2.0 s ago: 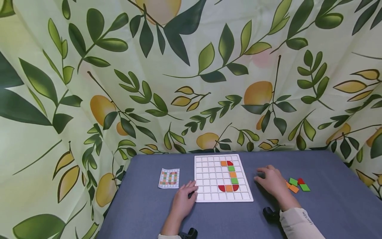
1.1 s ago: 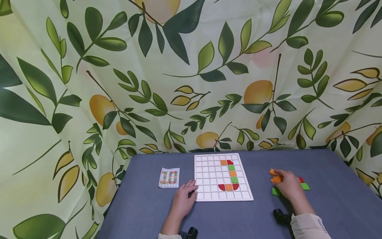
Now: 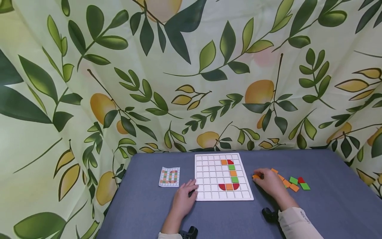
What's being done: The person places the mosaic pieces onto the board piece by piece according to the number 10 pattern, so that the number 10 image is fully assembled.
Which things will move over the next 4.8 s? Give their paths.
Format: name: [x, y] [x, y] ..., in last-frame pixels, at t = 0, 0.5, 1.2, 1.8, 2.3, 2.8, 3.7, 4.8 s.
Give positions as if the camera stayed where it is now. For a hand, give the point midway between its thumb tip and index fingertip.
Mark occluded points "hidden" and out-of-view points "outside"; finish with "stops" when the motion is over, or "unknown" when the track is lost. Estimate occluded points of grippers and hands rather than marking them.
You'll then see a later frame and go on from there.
orange square tile: [255, 177] [246, 171] [220, 174] stops
green square tile: [276, 191] [276, 191] [276, 191] [276, 191] [276, 191] [277, 191] [238, 179] [221, 180]
right hand: [257, 178] [247, 173] [221, 176] [222, 177] [244, 180] [279, 193] [240, 183] [225, 183]

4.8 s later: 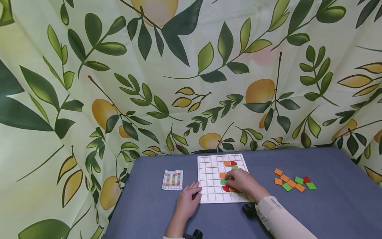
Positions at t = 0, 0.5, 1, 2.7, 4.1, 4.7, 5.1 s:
green square tile: [299, 180] [299, 180] hidden [275, 171] [222, 169] stops
right hand: [228, 184] [255, 177] [283, 175] [277, 175] [233, 171] [300, 177] [307, 181]

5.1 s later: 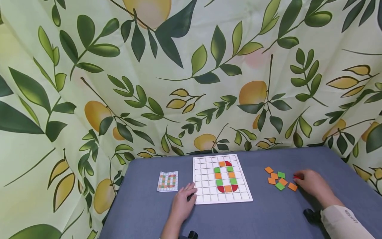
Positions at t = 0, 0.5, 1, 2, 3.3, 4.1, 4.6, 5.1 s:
red quarter-circle tile: [296, 177] [291, 175] [248, 160] [216, 164] stops
orange square tile: [269, 170] [269, 170] [269, 170] [269, 170] hidden [266, 170] [245, 166] [201, 164]
right hand: [299, 179] [296, 179] [253, 163] [219, 163] [256, 164] [270, 172] [247, 168] [203, 167]

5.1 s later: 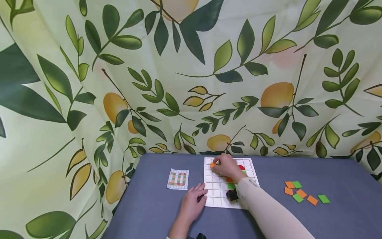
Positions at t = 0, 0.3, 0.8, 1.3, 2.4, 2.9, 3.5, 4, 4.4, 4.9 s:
green square tile: [297, 185] [297, 185] [297, 185] hidden [292, 183] [286, 174] [220, 167] [215, 166] stops
right hand: [215, 168] [210, 168] [218, 167] [269, 174] [297, 185] [286, 179] [220, 170] [216, 168] [217, 168] [261, 170]

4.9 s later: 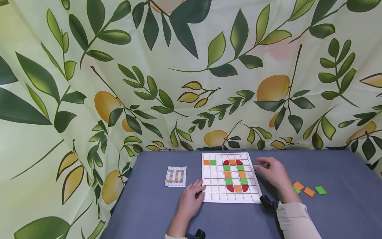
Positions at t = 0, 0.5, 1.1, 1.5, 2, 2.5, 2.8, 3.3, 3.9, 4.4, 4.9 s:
orange square tile: [280, 176] [280, 175] [269, 171] [229, 169] [213, 166] stops
green square tile: [295, 190] [295, 190] [295, 190] [295, 190] [295, 190] [295, 190] [295, 190] [295, 190] [295, 190] [286, 191] [264, 183]
right hand: [258, 165] [284, 175] [273, 173] [232, 172] [215, 168] [213, 169] [221, 168] [275, 177] [294, 191] [290, 193] [266, 187]

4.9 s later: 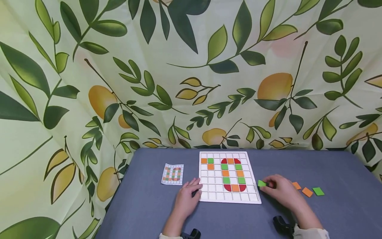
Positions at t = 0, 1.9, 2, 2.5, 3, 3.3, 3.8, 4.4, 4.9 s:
green square tile: [262, 183] [211, 173] stops
orange square tile: [281, 183] [281, 183] [281, 183] [277, 183] [267, 183] [240, 174] [210, 180] stops
orange square tile: [307, 192] hidden [307, 191] [302, 193] [297, 194] [295, 196] [295, 196] [295, 196] hidden
right hand: [264, 187] [306, 182] [303, 183] [280, 185] [269, 186] [242, 179] [213, 181] [220, 182] [272, 178]

